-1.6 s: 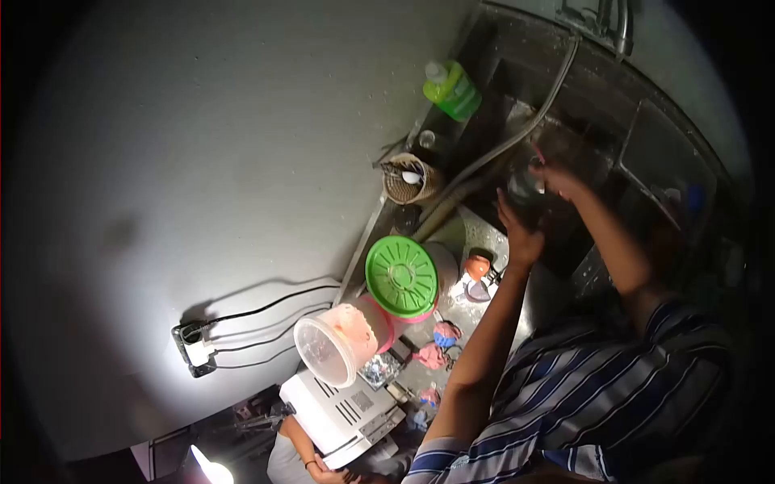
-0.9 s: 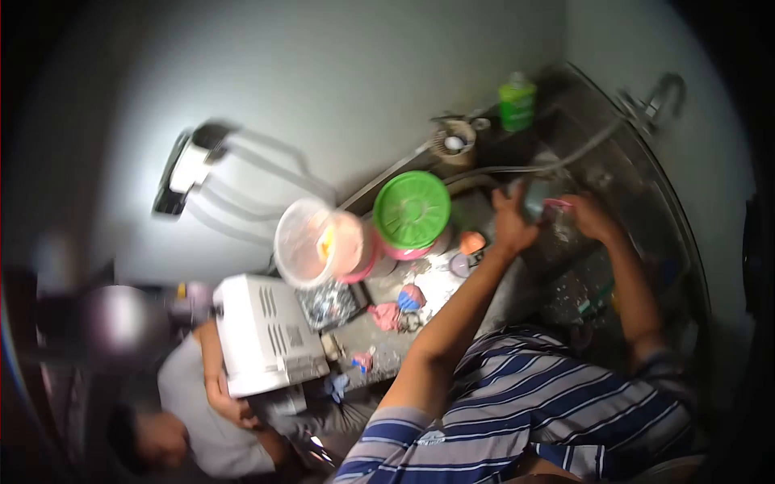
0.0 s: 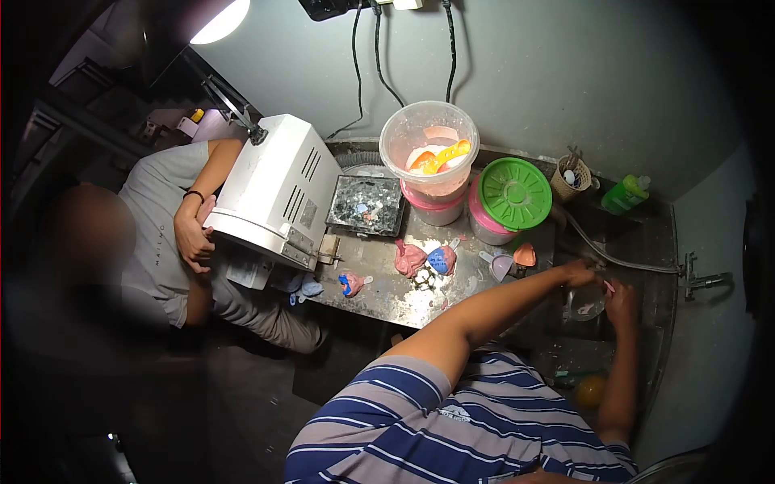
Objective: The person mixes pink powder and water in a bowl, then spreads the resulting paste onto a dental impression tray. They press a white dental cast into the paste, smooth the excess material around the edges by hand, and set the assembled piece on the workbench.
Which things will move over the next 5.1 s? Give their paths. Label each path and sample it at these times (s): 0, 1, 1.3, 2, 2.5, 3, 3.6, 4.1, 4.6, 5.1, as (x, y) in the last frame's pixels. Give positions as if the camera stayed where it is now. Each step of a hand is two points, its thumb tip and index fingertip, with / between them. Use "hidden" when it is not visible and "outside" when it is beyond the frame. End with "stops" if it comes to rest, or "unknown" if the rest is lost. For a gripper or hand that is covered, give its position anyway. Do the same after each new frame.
translucent mixing bowl: (586, 290) (588, 270) (582, 282) (581, 278) (552, 268) (514, 282) (475, 281) (476, 288) (469, 271) (494, 264)
pink spatula: (607, 287) (569, 284) (597, 273) (591, 293) (568, 279) (517, 283) (471, 289) (475, 300) (469, 291) (502, 256)
left hand: (595, 285)/(592, 264) (590, 260)/(594, 242) (590, 270)/(584, 254) (577, 257)/(583, 261) (541, 246)/(549, 245) (508, 257)/(514, 258) (462, 265)/(473, 251) (469, 276)/(476, 258) (461, 265)/(460, 244) (479, 263)/(477, 236)
right hand: (607, 287)/(612, 284) (573, 302)/(574, 297) (602, 284)/(610, 280) (681, 258)/(683, 251) (655, 319)/(653, 324) (528, 292)/(537, 284) (494, 292)/(505, 297) (477, 311)/(494, 313) (479, 300)/(490, 314) (500, 276)/(510, 282)

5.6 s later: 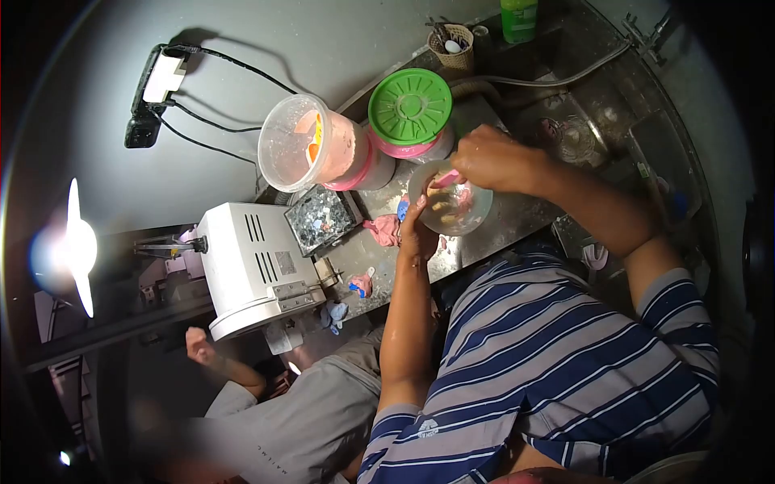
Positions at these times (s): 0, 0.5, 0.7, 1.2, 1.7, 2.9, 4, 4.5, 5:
translucent mixing bowl: (451, 197) (431, 191) (433, 189) (462, 191) (461, 183) (454, 219) (477, 201) (535, 155) (595, 104)
pink spatula: (448, 180) (439, 203) (451, 201) (471, 191) (477, 186) (465, 217) (479, 201) (543, 156) (611, 105)
left hand: (417, 197)/(437, 177) (417, 201)/(401, 175) (421, 196)/(408, 172) (407, 239)/(403, 206) (450, 360)/(453, 352) (413, 372)/(423, 367) (386, 360)/(392, 362) (533, 153)/(523, 135) (579, 84)/(588, 94)
right hand: (469, 171)/(473, 169) (461, 201)/(461, 198) (464, 201)/(469, 194) (477, 184)/(480, 185) (472, 177)/(477, 180) (472, 212)/(475, 216) (497, 198)/(503, 199) (557, 155)/(571, 153) (649, 70)/(658, 57)

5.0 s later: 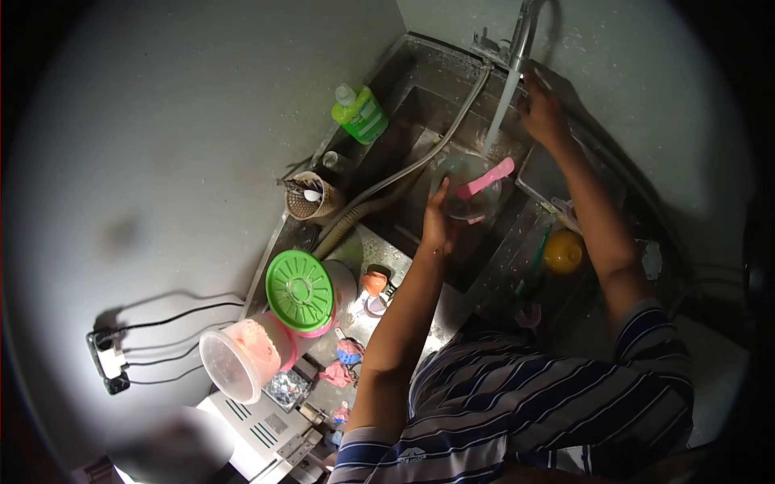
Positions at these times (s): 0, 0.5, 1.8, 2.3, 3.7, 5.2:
translucent mixing bowl: (469, 189) (460, 183) (429, 195) (433, 201) (429, 196) (414, 299)
pink spatula: (487, 178) (477, 175) (455, 202) (451, 219) (450, 202) (423, 284)
left hand: (444, 180)/(460, 176) (432, 173)/(451, 174) (415, 188)/(404, 178) (422, 195)/(412, 183) (426, 204)/(417, 181) (383, 298)/(397, 286)
right hand: (520, 93)/(526, 69) (540, 70)/(524, 29) (455, 207)/(459, 207) (464, 228)/(470, 233) (466, 201)/(466, 196) (430, 287)/(430, 280)

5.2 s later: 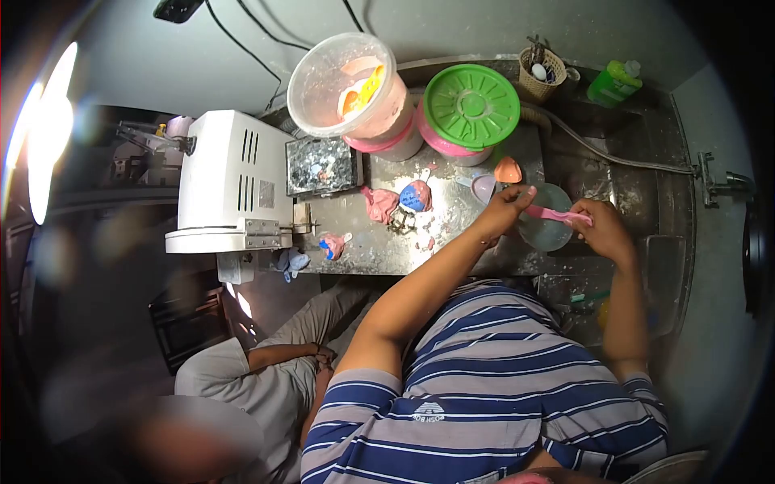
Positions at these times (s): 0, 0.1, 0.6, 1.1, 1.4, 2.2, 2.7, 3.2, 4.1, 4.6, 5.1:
translucent mixing bowl: (544, 217) (527, 222) (498, 237) stops
pink spatula: (557, 215) (540, 223) (510, 245) (512, 254) stops
clear tub of pink powder: (348, 88) (348, 88) (348, 88) (348, 88) (348, 88) (348, 88) (348, 88) (348, 88) (327, 110) (319, 106) (326, 110)
orange plastic scoop: (362, 93) (362, 93) (362, 93) (362, 93) (362, 93) (362, 93) (362, 93) (362, 93) (328, 117) (316, 90) (337, 114)
pink dental impression tray: (380, 204) (380, 204) (380, 204) (380, 204) (385, 201) (365, 211) (344, 215) stops
left hand: (532, 189)/(534, 194) (513, 196)/(517, 203) (477, 229)/(473, 215) (372, 227)/(363, 217) (376, 196)/(369, 197) (349, 207)/(352, 205) (362, 220)/(353, 215) (420, 217)/(428, 194) (336, 161)/(335, 130) (323, 159)/(303, 119) (325, 161)/(284, 121)
right hand: (570, 223)/(573, 219) (555, 227)/(561, 225) (524, 252)/(532, 249) (546, 252)/(553, 247) (544, 249)/(552, 244) (526, 202)/(534, 202) (535, 199)/(541, 200) (528, 194)/(534, 191) (348, 121)/(350, 117) (334, 99)/(337, 95) (351, 124)/(354, 122)

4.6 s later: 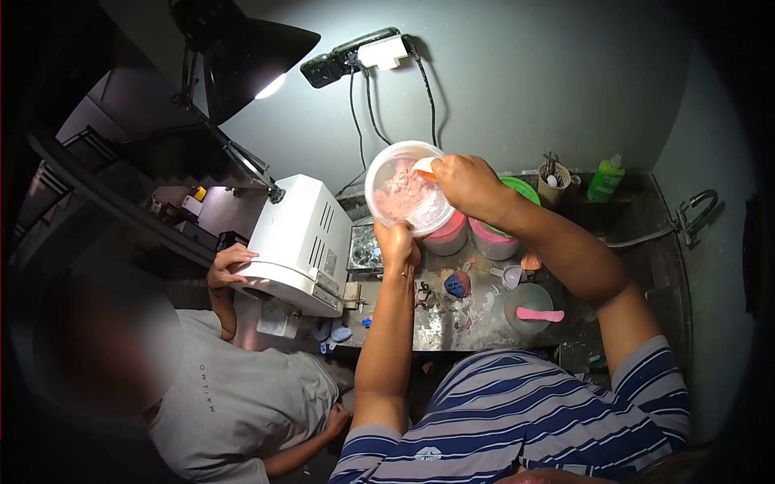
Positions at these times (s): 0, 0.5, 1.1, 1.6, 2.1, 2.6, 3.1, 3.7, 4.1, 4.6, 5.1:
clear tub of pink powder: (411, 189) (420, 190) (436, 195) (456, 192) (429, 197) (436, 198) (453, 210) (475, 217) (473, 216) (450, 204) (419, 185)
orange plastic scoop: (426, 169) (427, 194) (454, 191) (479, 192) (555, 269) (537, 299) (537, 242) (477, 229) (484, 224) (528, 224) (549, 306)
left hand: (411, 225)/(397, 195) (416, 224)/(392, 188) (434, 229)/(415, 196) (453, 226)/(441, 195) (429, 231)/(421, 210) (436, 231)/(428, 211) (448, 246)/(439, 220) (472, 259)/(434, 221) (470, 256)/(444, 221) (447, 236)/(439, 213) (415, 205)/(416, 206)
right hand: (442, 175)/(441, 175) (441, 200)/(440, 200) (479, 187)/(478, 192) (516, 189)/(512, 193) (583, 266)/(581, 270) (549, 310)/(549, 307) (566, 235)/(564, 241) (493, 236)/(497, 238) (504, 224)/(503, 229) (566, 226)/(559, 227) (564, 301)/(565, 302)

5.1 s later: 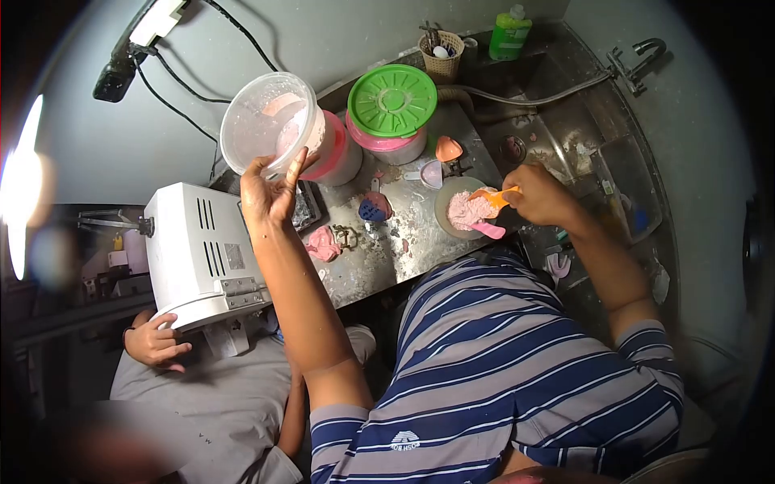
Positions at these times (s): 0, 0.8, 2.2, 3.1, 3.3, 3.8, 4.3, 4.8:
translucent mixing bowl: (465, 208) (465, 208) (421, 207) (419, 221) (410, 236) (410, 233) (413, 233) (405, 230)
pink spatula: (487, 229) (487, 229) (442, 221) (440, 239) (430, 249) (431, 244) (438, 239) (432, 233)
orange plastic scoop: (489, 200) (496, 198) (460, 189) (292, 97) (291, 115) stops
lavender impression tray: (430, 174) (430, 174) (430, 174) (430, 174) (430, 174) (429, 178) (435, 195) (435, 195)
orange dental cast on metal articulator: (448, 150) (448, 150) (448, 150) (448, 150) (448, 150) (448, 150) (448, 150) (456, 166)
left hand: (271, 159)/(280, 153) (292, 189)/(299, 184) (395, 203)/(403, 193) (384, 220)/(403, 209) (381, 232)/(398, 224) (382, 230)/(397, 224) (396, 237)/(395, 224) (392, 250)/(386, 224)
right hand: (508, 193)/(509, 193) (519, 190)/(519, 193) (478, 184)/(482, 186) (303, 75)/(329, 74) (346, 100)/(362, 88) (437, 196)/(437, 193) (449, 157)/(461, 133) (468, 157)/(480, 132)

